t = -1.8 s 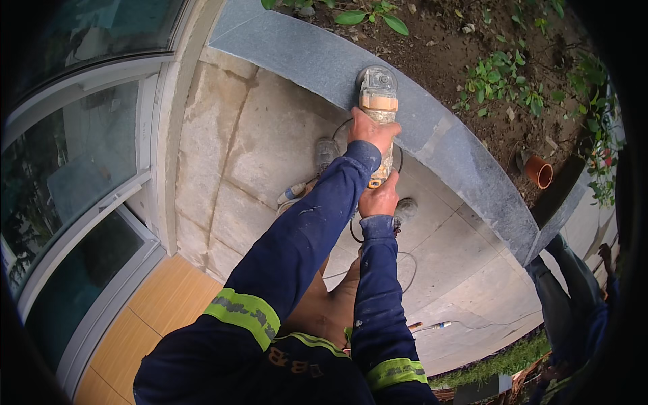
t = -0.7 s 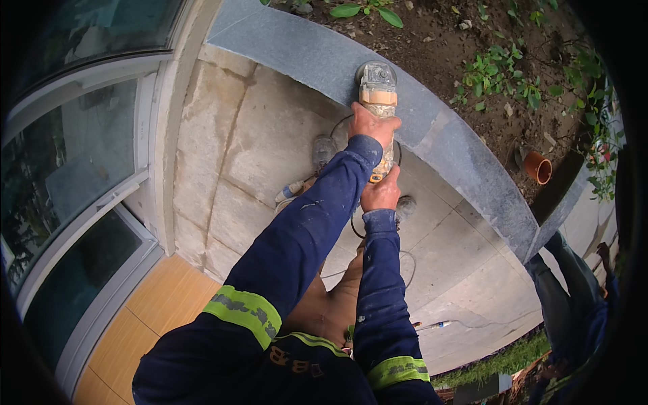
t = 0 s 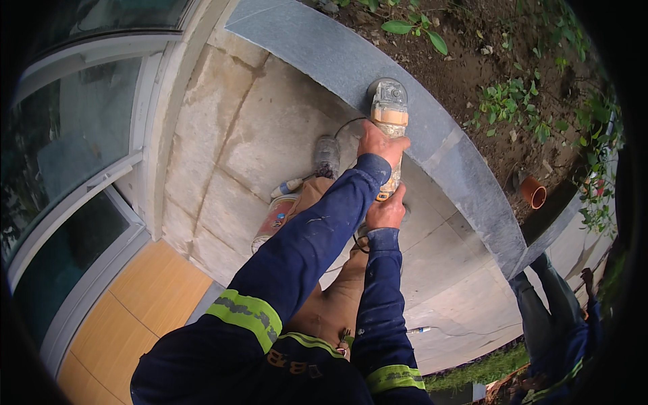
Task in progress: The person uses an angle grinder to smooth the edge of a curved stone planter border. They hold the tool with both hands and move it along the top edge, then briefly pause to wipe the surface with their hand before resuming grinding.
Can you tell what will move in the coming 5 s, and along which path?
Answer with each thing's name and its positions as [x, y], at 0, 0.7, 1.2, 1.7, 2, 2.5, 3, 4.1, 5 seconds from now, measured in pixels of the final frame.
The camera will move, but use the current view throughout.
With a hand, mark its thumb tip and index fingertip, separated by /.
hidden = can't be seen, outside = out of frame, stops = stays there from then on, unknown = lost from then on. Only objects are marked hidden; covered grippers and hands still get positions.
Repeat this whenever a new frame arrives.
dusty orange angle grinder: [390, 129] [385, 113] [379, 120] [376, 129] [375, 125] [368, 120] [369, 129] [383, 166] [377, 177]
left hand: [407, 140]/[375, 127] [402, 127]/[371, 113] [396, 132]/[366, 119] [389, 141]/[361, 126] [389, 137]/[361, 123] [384, 133]/[356, 118] [385, 140]/[356, 126] [395, 176]/[368, 159] [390, 187]/[365, 169]
right hand: [372, 190]/[399, 180] [364, 177]/[393, 167] [359, 185]/[387, 172] [355, 192]/[384, 181] [355, 188]/[383, 178] [350, 186]/[378, 174] [350, 192]/[379, 180] [358, 216]/[384, 209] [354, 225]/[380, 218]

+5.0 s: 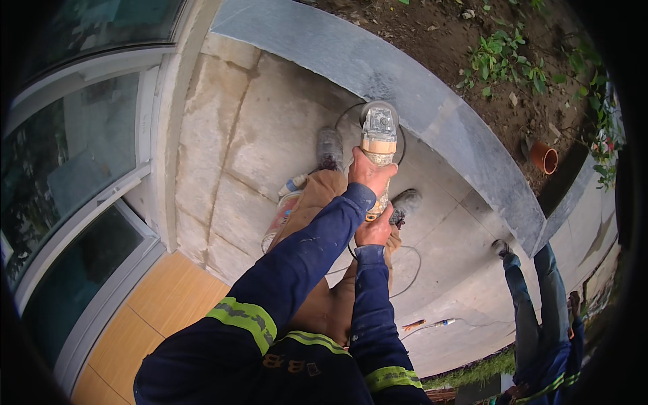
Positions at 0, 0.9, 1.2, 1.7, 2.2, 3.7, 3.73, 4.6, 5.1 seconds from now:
dusty orange angle grinder: [379, 157] [378, 160] [370, 144] [370, 149] [375, 155] [371, 149] stops

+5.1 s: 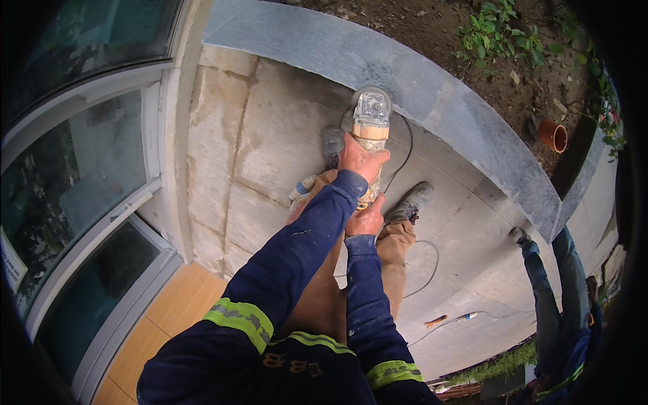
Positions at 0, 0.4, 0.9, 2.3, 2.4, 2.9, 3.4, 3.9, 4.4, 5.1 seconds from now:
dusty orange angle grinder: [371, 144] [378, 149] [372, 143] [368, 148] [376, 153] [365, 143] [364, 138] [369, 142] [369, 133] [361, 133]
left hand: [387, 154]/[359, 139] [390, 158]/[363, 142] [384, 156]/[360, 140] [379, 162]/[356, 141] [384, 166]/[362, 144] [378, 157]/[354, 136] [378, 153]/[352, 133] [380, 153]/[354, 132] [380, 147]/[354, 127] [376, 144]/[350, 126]
right hand: [357, 206]/[383, 193] [358, 208]/[384, 195] [347, 202]/[374, 192] [339, 200]/[367, 196] [343, 205]/[371, 199] [339, 199]/[369, 193] [338, 199]/[366, 189] [338, 199]/[365, 189] [339, 193]/[367, 184] [336, 190]/[366, 183]

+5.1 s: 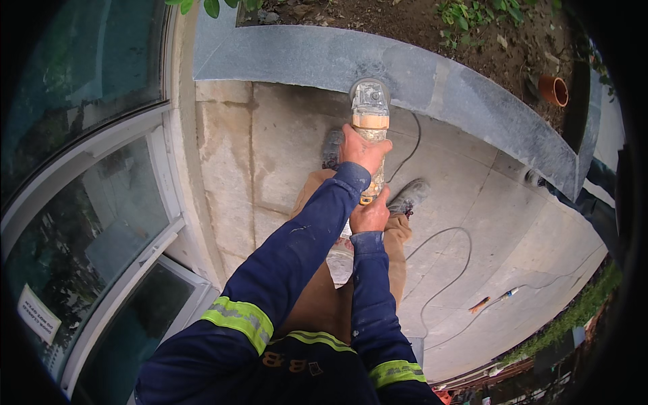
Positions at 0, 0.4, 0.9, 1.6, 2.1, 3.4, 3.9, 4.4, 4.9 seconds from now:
dusty orange angle grinder: [371, 134] [367, 129] [368, 128] [379, 125] [384, 124] [357, 120] [366, 122] [370, 123] [376, 116]
left hand: [388, 141]/[359, 129] [386, 139]/[356, 128] [387, 137]/[357, 125] [395, 134]/[366, 123] [400, 135]/[368, 121] [377, 127]/[345, 118] [384, 128]/[353, 118] [385, 129]/[355, 121] [391, 126]/[361, 118]
right hand: [359, 196]/[387, 183] [358, 193]/[386, 178] [359, 192]/[387, 176] [365, 189]/[393, 175] [370, 190]/[397, 176] [351, 185]/[379, 170] [357, 187]/[387, 171] [358, 189]/[387, 173] [366, 186]/[393, 169]

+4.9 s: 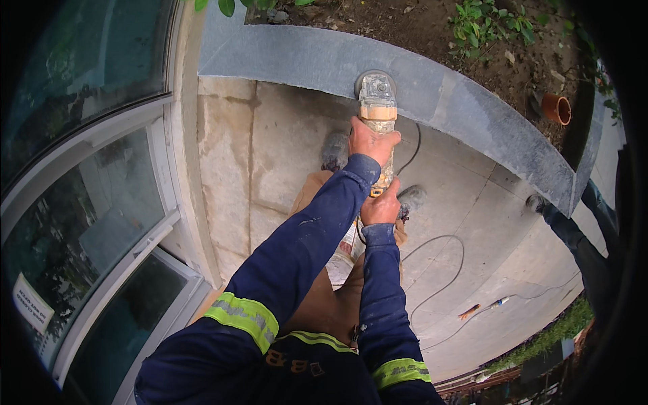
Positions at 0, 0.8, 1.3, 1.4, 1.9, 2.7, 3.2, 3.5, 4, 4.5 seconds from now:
dusty orange angle grinder: [380, 125] [381, 138] [376, 137] [374, 129] [370, 132] [382, 132] [373, 121] [373, 130] [373, 119] [379, 125]

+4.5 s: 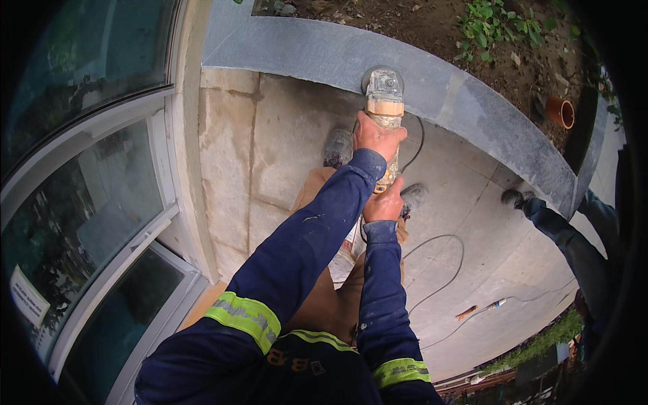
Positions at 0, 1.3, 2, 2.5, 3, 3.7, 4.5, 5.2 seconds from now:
dusty orange angle grinder: [385, 119] [367, 132] [375, 132] [373, 132] [370, 135] [391, 134] [376, 141] [387, 145]
left hand: [400, 131]/[369, 119] [387, 141]/[358, 131] [393, 142]/[363, 131] [392, 141]/[363, 130] [389, 142]/[361, 133] [406, 144]/[375, 131] [395, 149]/[366, 138] [402, 153]/[372, 140]
right hand: [369, 188]/[397, 175] [364, 199]/[390, 182] [367, 200]/[394, 183] [366, 199]/[393, 183] [365, 202]/[392, 185] [375, 198]/[402, 185] [369, 204]/[393, 189] [371, 206]/[398, 193]

